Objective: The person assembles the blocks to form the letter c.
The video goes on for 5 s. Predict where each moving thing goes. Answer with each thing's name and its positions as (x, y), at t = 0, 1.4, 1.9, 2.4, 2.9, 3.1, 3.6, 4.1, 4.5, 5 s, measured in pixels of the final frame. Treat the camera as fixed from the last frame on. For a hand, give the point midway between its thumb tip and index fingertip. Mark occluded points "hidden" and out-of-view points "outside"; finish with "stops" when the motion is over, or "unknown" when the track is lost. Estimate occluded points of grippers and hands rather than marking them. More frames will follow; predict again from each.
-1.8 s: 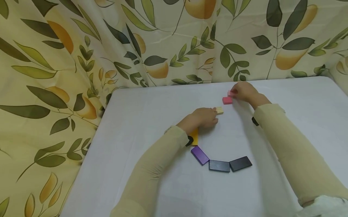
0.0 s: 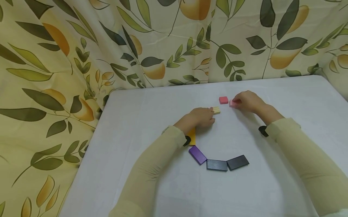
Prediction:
light pink rectangular block: (233, 104) (228, 109) stops
right hand: (239, 105) (234, 110) (233, 111) (232, 111) (231, 111) (231, 111) (231, 111) (231, 112) (231, 111) (230, 106)

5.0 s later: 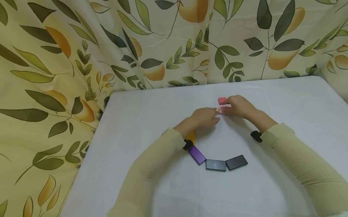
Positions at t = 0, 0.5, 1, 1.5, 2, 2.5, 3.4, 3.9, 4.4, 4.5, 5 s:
small coral-red block: (222, 101) (222, 101) (221, 100) (222, 100) (234, 102) (243, 107) (247, 121) (245, 127) (245, 133) (245, 135) (247, 142)
left hand: (224, 119) (243, 142) (244, 163) (242, 172) stops
right hand: (229, 107) (229, 100) (227, 100) (227, 100) (238, 102) (246, 108) (251, 121) (250, 128) (250, 135) (250, 136) (251, 143)

